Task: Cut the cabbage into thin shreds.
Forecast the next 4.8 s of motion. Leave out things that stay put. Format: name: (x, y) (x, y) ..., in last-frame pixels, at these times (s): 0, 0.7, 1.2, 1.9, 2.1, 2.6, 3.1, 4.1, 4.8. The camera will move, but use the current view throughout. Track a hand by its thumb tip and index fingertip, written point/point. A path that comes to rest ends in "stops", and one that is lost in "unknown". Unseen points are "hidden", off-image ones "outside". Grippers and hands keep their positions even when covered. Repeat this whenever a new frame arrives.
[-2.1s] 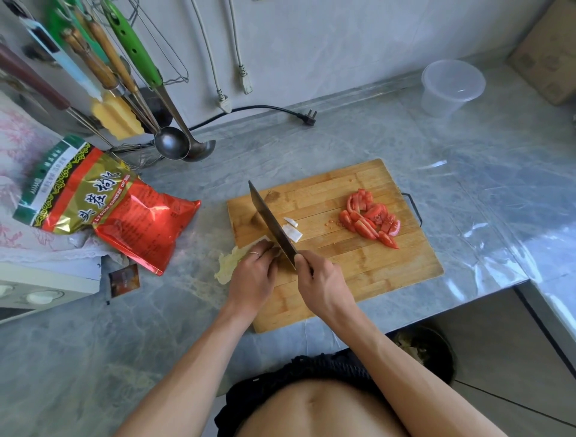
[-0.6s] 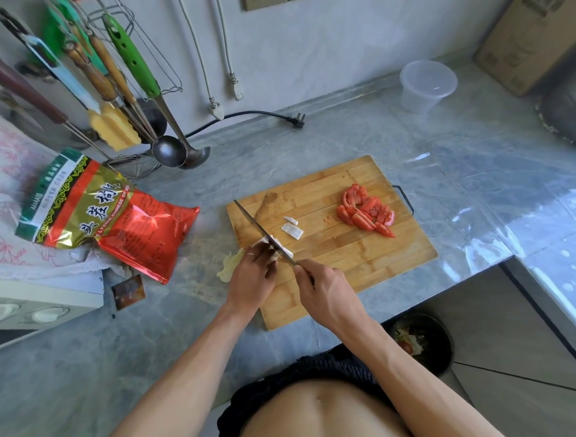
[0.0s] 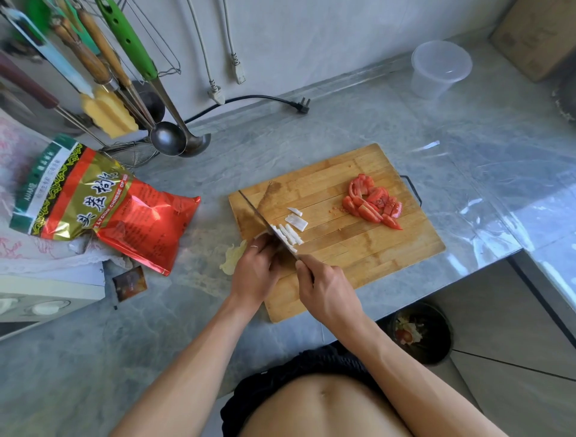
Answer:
cleaver with wooden handle: (271, 227) (272, 233) (278, 232) (265, 240) (260, 241) (278, 230) (282, 229) (274, 229) (275, 221)
pale green cabbage leaf: (252, 250) (261, 248) (263, 248) (269, 246) (269, 246) (266, 253) (267, 252) (285, 239) (282, 236)
left hand: (277, 259)/(281, 246) (272, 260)/(277, 247) (270, 267)/(276, 245) (267, 270)/(275, 251) (266, 271)/(273, 248) (261, 249)/(260, 239) (258, 242)/(256, 237) (276, 256)/(280, 245) (277, 257)/(279, 245)
right hand: (301, 262)/(306, 280) (302, 265)/(312, 289) (306, 262)/(311, 283) (297, 274)/(302, 295) (292, 273)/(296, 291) (305, 262)/(300, 277) (310, 256)/(307, 275) (306, 257)/(312, 277) (307, 249)/(311, 270)

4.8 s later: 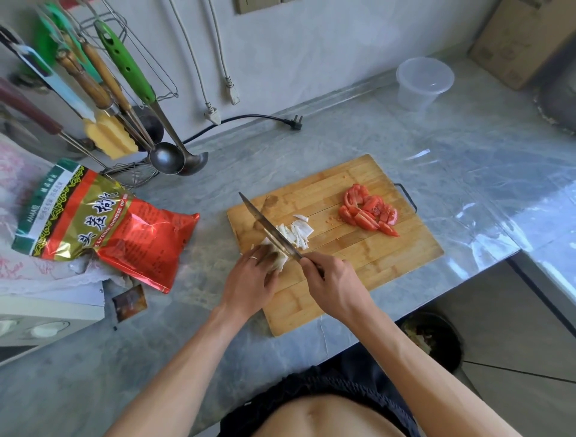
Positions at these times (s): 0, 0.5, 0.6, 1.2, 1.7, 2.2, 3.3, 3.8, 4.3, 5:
cleaver with wooden handle: (273, 231) (268, 241) (267, 242) (272, 234) (262, 244) (269, 240) (260, 248) (257, 252) (264, 243) (253, 255)
left hand: (276, 268)/(278, 256) (273, 276)/(279, 257) (273, 276)/(280, 256) (271, 274)/(271, 258) (269, 276)/(273, 259) (269, 281)/(267, 262) (265, 279)/(264, 264) (264, 284)/(267, 264) (265, 283)/(264, 264) (262, 287)/(267, 268)
right hand: (305, 257)/(311, 278) (301, 269)/(306, 289) (300, 270)/(301, 286) (305, 261)/(309, 282) (294, 273)/(298, 293) (299, 269)/(306, 293) (296, 275)/(301, 296) (291, 281)/(291, 290) (298, 272)/(301, 292) (287, 283)/(288, 297)

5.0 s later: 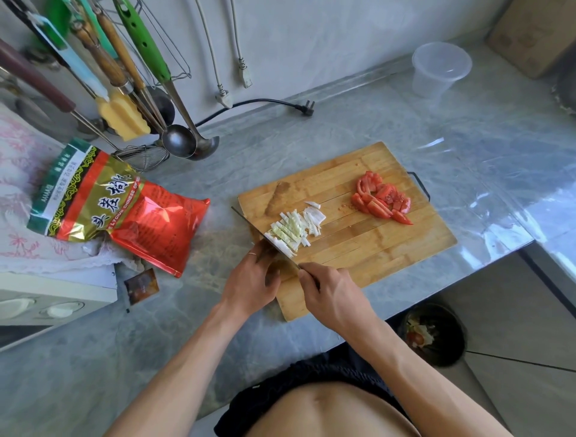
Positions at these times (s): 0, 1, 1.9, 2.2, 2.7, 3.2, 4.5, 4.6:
cleaver with wooden handle: (268, 240) (269, 240) (280, 227) (280, 230) (271, 238) (268, 221) (278, 229) (278, 231)
pale green cabbage leaf: (289, 234) (288, 235) (291, 233) (293, 230) (292, 231) (294, 229) (299, 226) (298, 226)
right hand: (302, 269)/(302, 282) (303, 269)/(310, 292) (310, 255)/(314, 279) (312, 262)/(319, 286) (304, 271)/(312, 293) (299, 252)/(305, 274) (307, 257)/(312, 279) (308, 259)/(314, 282)

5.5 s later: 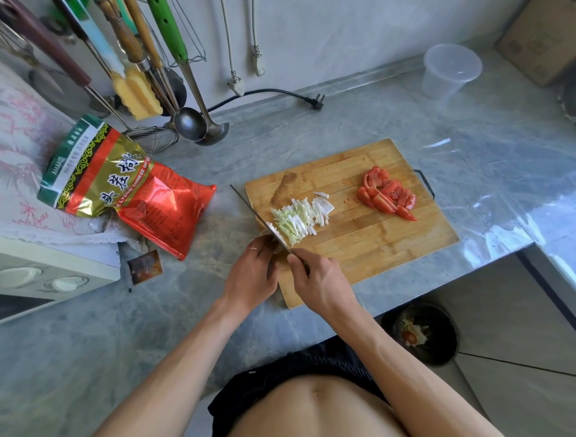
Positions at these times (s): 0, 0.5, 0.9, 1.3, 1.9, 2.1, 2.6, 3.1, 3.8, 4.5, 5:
cleaver with wooden handle: (265, 223) (276, 220) (270, 229) (268, 214) (269, 226) (267, 228) (266, 212) (268, 215) (263, 220) (265, 211) (273, 206)
pale green cabbage leaf: (297, 221) (298, 220) (296, 222) (299, 218) (296, 221) (296, 221) (301, 217) (299, 219) (297, 220) (300, 217) (307, 214)
left hand: (273, 260)/(277, 243) (272, 260)/(272, 240) (274, 258)/(274, 240) (272, 259)/(271, 240) (268, 260)/(267, 242) (268, 259)/(270, 243) (268, 260)/(268, 240) (272, 257)/(270, 238) (266, 257)/(266, 238) (266, 256)/(271, 238) (271, 250)/(275, 238)
right hand: (294, 254)/(296, 274) (308, 254)/(310, 276) (300, 260)/(309, 283) (296, 246)/(302, 268) (297, 260)/(298, 279) (295, 262)/(296, 280) (290, 241)/(293, 262) (294, 250)/(297, 272) (289, 254)/(289, 275) (290, 244)/(293, 264) (300, 235)/(300, 256)

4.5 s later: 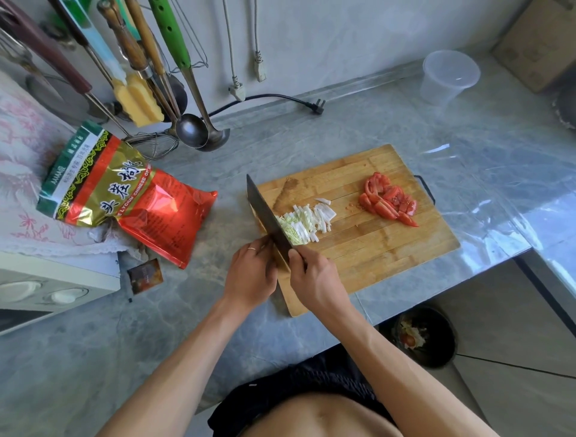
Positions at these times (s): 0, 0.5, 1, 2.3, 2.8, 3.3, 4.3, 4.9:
cleaver with wooden handle: (270, 220) (279, 216) (314, 209) (346, 179) (328, 194) (332, 191) (327, 202) (343, 199)
pale green cabbage leaf: (303, 223) (310, 221) (299, 229) (314, 222) (321, 220) (320, 230) (324, 225) (332, 227)
left hand: (270, 264)/(273, 245) (275, 258)/(278, 245) (269, 242)/(269, 236) (296, 230)/(278, 218) (296, 216)/(279, 207) (326, 236)/(295, 200) (313, 236)/(295, 220) (283, 245)/(271, 230)
right hand: (296, 252)/(298, 273) (306, 244)/(306, 266) (346, 241)/(340, 240) (368, 208)/(361, 208) (356, 228)/(352, 239) (362, 222)/(355, 228) (358, 228)/(353, 238) (372, 225)/(369, 233)

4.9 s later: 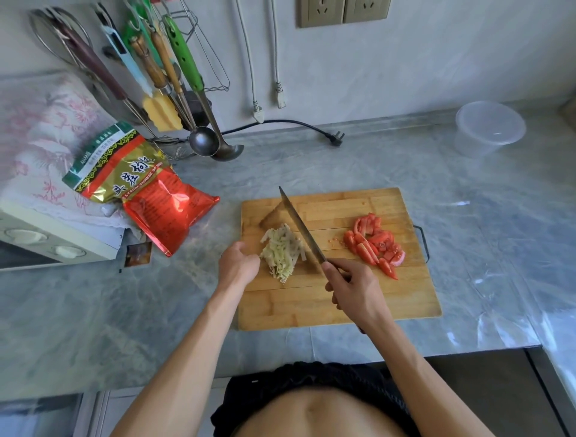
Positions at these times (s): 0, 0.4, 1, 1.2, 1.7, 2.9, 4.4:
cleaver with wooden handle: (303, 229) (311, 232) (278, 268) (283, 255) (331, 240) (309, 236) (467, 228)
left hand: (249, 259)/(246, 242) (242, 257)/(247, 238) (236, 257)/(246, 250) (238, 240)/(251, 231) (303, 225)/(306, 209) (276, 234)/(278, 228) (428, 270)/(423, 265)
right hand: (327, 262)/(320, 269) (332, 264)/(329, 265) (312, 273)/(312, 278) (318, 268)/(317, 272) (347, 268)/(343, 280) (319, 279)/(313, 284) (491, 259)/(485, 259)

